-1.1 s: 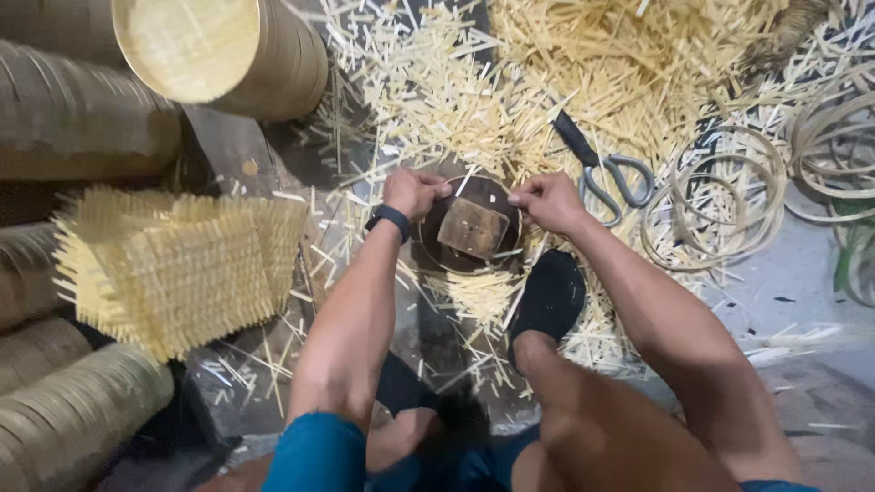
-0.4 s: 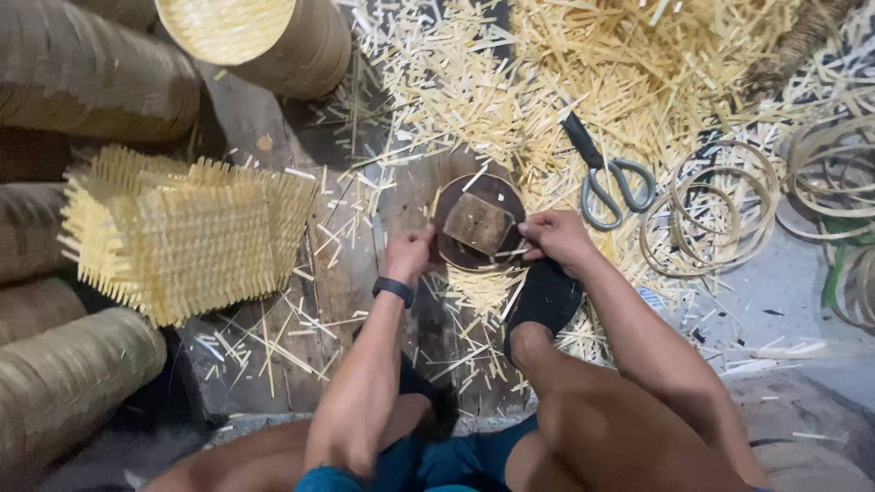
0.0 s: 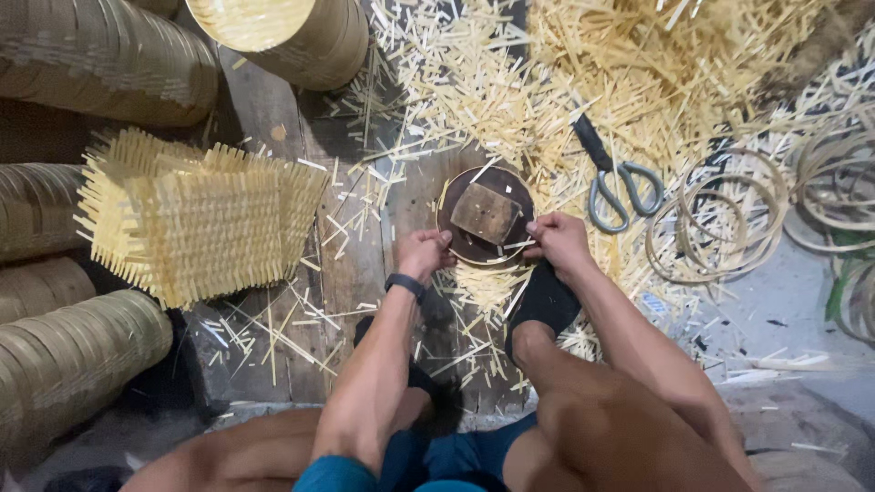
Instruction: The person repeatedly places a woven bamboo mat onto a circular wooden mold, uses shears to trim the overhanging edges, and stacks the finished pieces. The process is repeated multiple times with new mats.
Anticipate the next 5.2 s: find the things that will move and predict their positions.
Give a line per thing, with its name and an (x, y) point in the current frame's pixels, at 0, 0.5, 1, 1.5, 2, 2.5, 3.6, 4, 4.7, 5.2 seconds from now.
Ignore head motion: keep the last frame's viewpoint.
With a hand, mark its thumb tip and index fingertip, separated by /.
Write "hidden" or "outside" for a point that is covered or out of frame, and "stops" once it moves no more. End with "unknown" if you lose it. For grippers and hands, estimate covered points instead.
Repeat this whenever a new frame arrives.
round dark wooden mold with block handle: (485, 215) (490, 190) (508, 192) (590, 177) (633, 184) (623, 194) (629, 186) (591, 181) (483, 209) (475, 196)
round woven bamboo tray: (485, 217) (486, 197) (492, 175) (449, 181) (456, 174) (478, 128) outside outside stops
square woven bamboo mat: (216, 230) (216, 230) (216, 230) (216, 230) (216, 230) (216, 230) (216, 230) (216, 230) (216, 230) (218, 208)
left hand: (449, 230)/(451, 233) (453, 223)/(450, 219) (478, 177)/(470, 157) (412, 149)/(418, 164) (504, 208)/(503, 181) (451, 187)/(470, 169) (252, 35)/(274, 15) (455, 162)/(441, 143) (205, 249)/(156, 278) (226, 244)/(219, 256)
right hand: (528, 223)/(532, 229) (518, 222)/(525, 226) (490, 212)/(518, 176) (593, 186)/(612, 164) (598, 189)/(651, 165) (596, 196)/(650, 173) (602, 191)/(659, 165) (620, 163)/(622, 165) (529, 198)/(527, 208) (535, 191)/(533, 203)

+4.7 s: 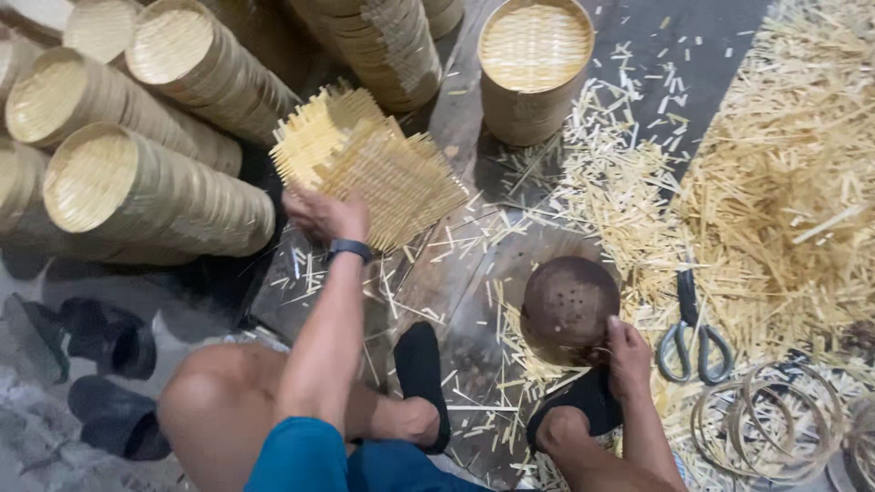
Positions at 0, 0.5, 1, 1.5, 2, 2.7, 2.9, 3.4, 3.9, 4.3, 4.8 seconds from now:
square woven bamboo mat: (390, 184) (390, 174) (388, 174) (581, 311) (580, 307) (588, 304) stops
thin bamboo ring: hidden hidden hidden hidden hidden (767, 455) (803, 491) outside (608, 406) (600, 341) (607, 331)
left hand: (356, 195)/(309, 190) (356, 203)/(342, 207) (349, 199)/(347, 201) (539, 279)/(536, 270) (530, 294)/(526, 280) (518, 249)/(495, 222) (594, 300)/(597, 277) (675, 315)/(665, 371) (624, 284)/(605, 322) (576, 240)/(565, 274) (570, 236)/(586, 245)
right hand: (613, 320)/(602, 327) (621, 318)/(611, 327) (629, 316)/(617, 319) (611, 328)/(621, 325) (611, 330)/(624, 331) (772, 460)/(779, 459) (794, 447)/(798, 438) (682, 409)/(710, 404) (644, 337)/(662, 336) (713, 322)/(691, 351) (711, 324)/(696, 354)

